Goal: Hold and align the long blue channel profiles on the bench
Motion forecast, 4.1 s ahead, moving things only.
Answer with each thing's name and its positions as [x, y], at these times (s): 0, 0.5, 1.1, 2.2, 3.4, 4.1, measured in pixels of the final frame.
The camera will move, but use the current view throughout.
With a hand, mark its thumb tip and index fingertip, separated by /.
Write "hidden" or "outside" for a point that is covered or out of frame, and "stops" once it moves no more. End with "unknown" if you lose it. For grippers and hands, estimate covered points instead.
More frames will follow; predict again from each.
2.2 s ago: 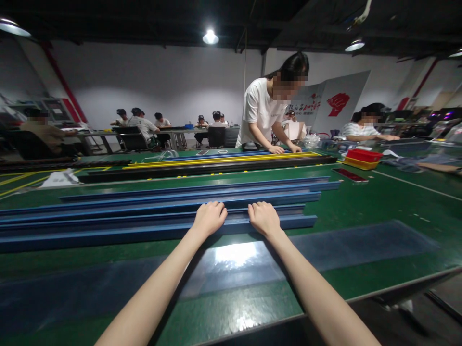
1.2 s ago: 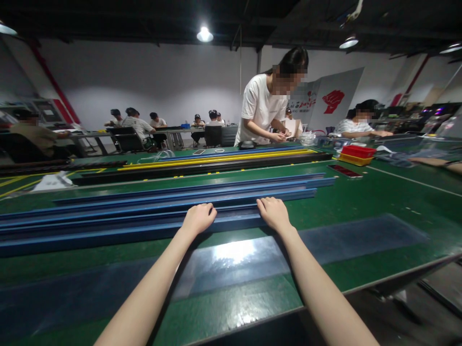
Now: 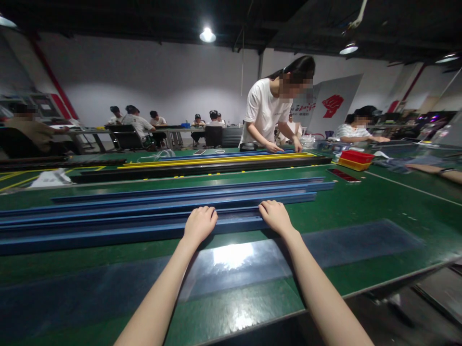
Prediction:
long blue channel profile: [146, 232] [157, 233] [149, 230] stops
clear plastic film strip: [150, 281] [150, 281] [150, 281] [152, 280] [155, 231] [156, 227]
left hand: [215, 212]/[215, 213] [215, 212]/[215, 212] [216, 212]/[216, 212] [232, 259]/[226, 250] [222, 215]/[220, 217] [222, 215]/[222, 214]
right hand: [261, 205]/[261, 210] [261, 205]/[261, 210] [261, 204]/[262, 210] [261, 206]/[261, 210] [247, 208]/[244, 206] [242, 211]/[243, 207]

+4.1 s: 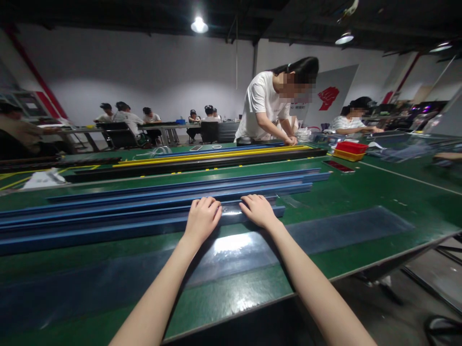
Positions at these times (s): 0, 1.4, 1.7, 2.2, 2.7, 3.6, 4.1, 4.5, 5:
right hand: [240, 204]/[241, 200] [241, 202]/[239, 201] [258, 197]/[259, 202] [242, 206]/[242, 199] [263, 194]/[266, 202] [260, 195]/[263, 204] [262, 195]/[264, 203] [246, 207]/[243, 205] [260, 196]/[261, 202]

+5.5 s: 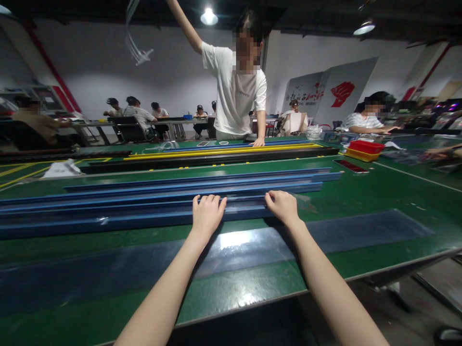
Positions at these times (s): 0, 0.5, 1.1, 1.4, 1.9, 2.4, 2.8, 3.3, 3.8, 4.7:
long blue channel profile: [152, 217] [153, 218] [151, 219] [151, 218] [154, 218] [153, 217] [153, 218] [155, 218] [163, 215] [168, 215]
clear plastic film strip: [159, 214] [160, 215] [158, 216] [158, 215] [161, 215] [160, 215] [160, 215] [162, 215] [167, 212] [171, 212]
left hand: [225, 199]/[221, 202] [240, 213]/[237, 205] [229, 202]/[225, 206] [231, 204]/[227, 206] [240, 214]/[238, 202] [231, 203]/[227, 204] [232, 203]/[228, 204] [237, 210]/[235, 203] [247, 211]/[248, 211] [263, 213]/[262, 210]
right hand: [267, 194]/[268, 201] [247, 208]/[244, 202] [269, 192]/[271, 198] [266, 192]/[270, 198] [253, 200]/[253, 201] [260, 195]/[261, 200] [264, 194]/[266, 201] [258, 197]/[259, 203] [296, 188]/[292, 193] [290, 198]/[291, 205]

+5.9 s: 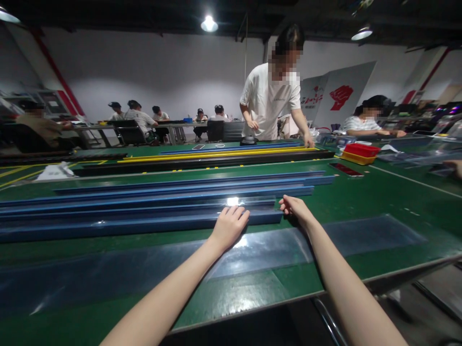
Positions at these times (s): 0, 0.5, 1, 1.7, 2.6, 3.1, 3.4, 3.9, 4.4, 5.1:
right hand: [282, 195]/[281, 203] [274, 200]/[279, 207] [274, 201]/[278, 206] [273, 202]/[277, 206] stops

